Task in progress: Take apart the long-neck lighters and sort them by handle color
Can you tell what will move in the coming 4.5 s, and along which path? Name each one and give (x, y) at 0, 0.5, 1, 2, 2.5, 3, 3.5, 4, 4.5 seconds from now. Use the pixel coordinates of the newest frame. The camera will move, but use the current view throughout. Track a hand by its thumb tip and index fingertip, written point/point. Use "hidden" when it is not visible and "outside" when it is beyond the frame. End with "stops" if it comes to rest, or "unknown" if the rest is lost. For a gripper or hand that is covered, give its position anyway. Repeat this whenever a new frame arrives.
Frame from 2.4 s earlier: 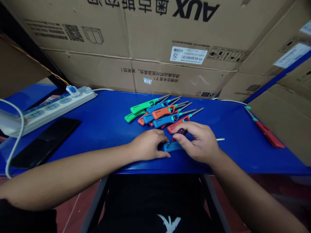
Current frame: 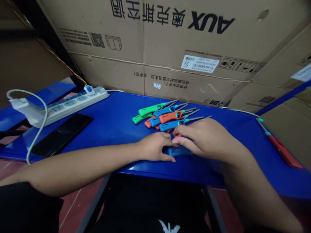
blue long-neck lighter: (179, 151) (179, 150) (177, 151) (178, 151) (178, 149) (180, 150) (188, 149) (183, 145) (182, 145)
left hand: (174, 162)/(177, 149) (175, 162)/(173, 150) (174, 159)/(173, 150) (174, 159)/(173, 151) (174, 158)/(173, 152) (174, 158)/(172, 150) (174, 153)/(170, 152) (171, 148)/(167, 146) (169, 146)/(164, 145)
right hand: (177, 141)/(175, 136) (180, 142)/(173, 139) (178, 144)/(168, 136) (180, 148)/(169, 142) (177, 150)/(173, 147) (181, 145)/(173, 141) (193, 133)/(187, 133) (189, 131)/(183, 132) (186, 132)/(180, 134)

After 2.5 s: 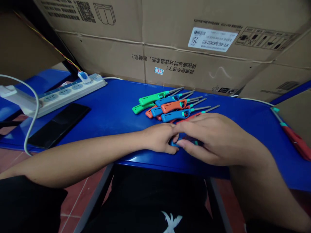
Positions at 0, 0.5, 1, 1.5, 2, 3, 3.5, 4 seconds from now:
blue long-neck lighter: (182, 141) (184, 142) (193, 141) (187, 137) (186, 137) (188, 138) (226, 117) (226, 117)
left hand: (177, 151)/(176, 144) (177, 150)/(175, 142) (177, 145)/(173, 144) (174, 140)/(170, 137) (171, 138)/(167, 137) (174, 139)/(170, 136) (118, 94)/(108, 95) (115, 89)/(108, 90)
right hand: (182, 142)/(177, 139) (186, 137)/(176, 133) (200, 124)/(193, 124) (196, 121)/(188, 123) (192, 122)/(185, 125) (189, 124)/(184, 127) (193, 121)/(187, 123) (194, 121)/(186, 123)

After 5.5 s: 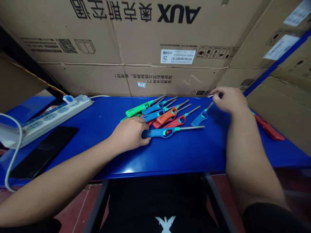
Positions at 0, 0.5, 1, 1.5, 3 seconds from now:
blue long-neck lighter: (162, 133) (163, 141) (161, 142) (155, 142) (164, 143)
left hand: (150, 139)/(147, 134) (163, 151)/(162, 141) (163, 153)/(163, 141) (163, 152)/(160, 145) (165, 152)/(162, 141)
right hand: (214, 96)/(210, 95) (161, 129)/(153, 128) (160, 132)/(152, 132) (159, 144)/(155, 147) (155, 139)/(159, 136)

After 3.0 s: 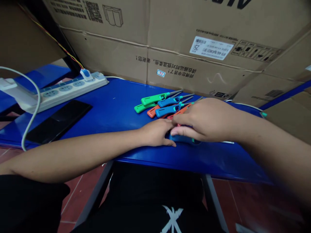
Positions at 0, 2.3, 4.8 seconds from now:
small red-handled screwdriver: (176, 125) (174, 132) (179, 128)
right hand: (176, 132)/(178, 130) (179, 135)/(168, 131) (182, 132)/(169, 128)

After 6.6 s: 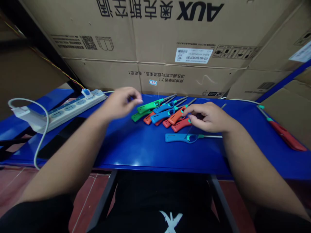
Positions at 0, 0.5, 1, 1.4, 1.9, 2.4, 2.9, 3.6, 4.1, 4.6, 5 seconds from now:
blue long-neck lighter: (162, 116) (162, 116) (162, 116) (162, 116) (162, 116) (160, 107) (179, 144) (179, 144) (178, 144) (177, 144) (180, 144)
small red-handled screwdriver: (197, 123) (202, 123) (224, 108) (238, 100) (237, 93) (212, 99) (182, 131) (174, 130) (173, 130) stops
left hand: (140, 103)/(138, 104) (112, 108)/(105, 108) (118, 111)/(109, 109) (117, 110)/(111, 109) (142, 105)/(138, 105) (154, 111)/(149, 107) (176, 153)/(175, 141) (175, 154)/(177, 141) (175, 153)/(176, 143) (175, 154)/(176, 138) (175, 155)/(177, 137)
right hand: (190, 120)/(183, 119) (198, 120)/(190, 118) (221, 107)/(216, 100) (231, 103)/(229, 96) (234, 90)/(229, 86) (211, 91)/(206, 89) (186, 128)/(176, 129) (177, 128)/(168, 128) (167, 138)/(162, 137) unknown

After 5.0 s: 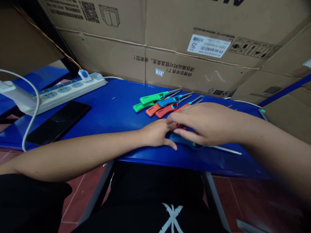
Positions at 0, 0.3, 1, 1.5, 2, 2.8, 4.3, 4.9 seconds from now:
left hand: (177, 150)/(181, 133) (176, 147)/(178, 135) (176, 147)/(174, 136) (177, 147)/(174, 136) (177, 146)/(173, 137) (176, 144)/(175, 136) (173, 138)/(172, 136) (171, 132)/(168, 127)
right hand: (176, 131)/(175, 129) (179, 130)/(176, 128) (178, 131)/(175, 129) (177, 134)/(173, 133) (178, 132)/(178, 131) (179, 133)/(170, 128) (191, 122)/(183, 124) (189, 122)/(182, 123)

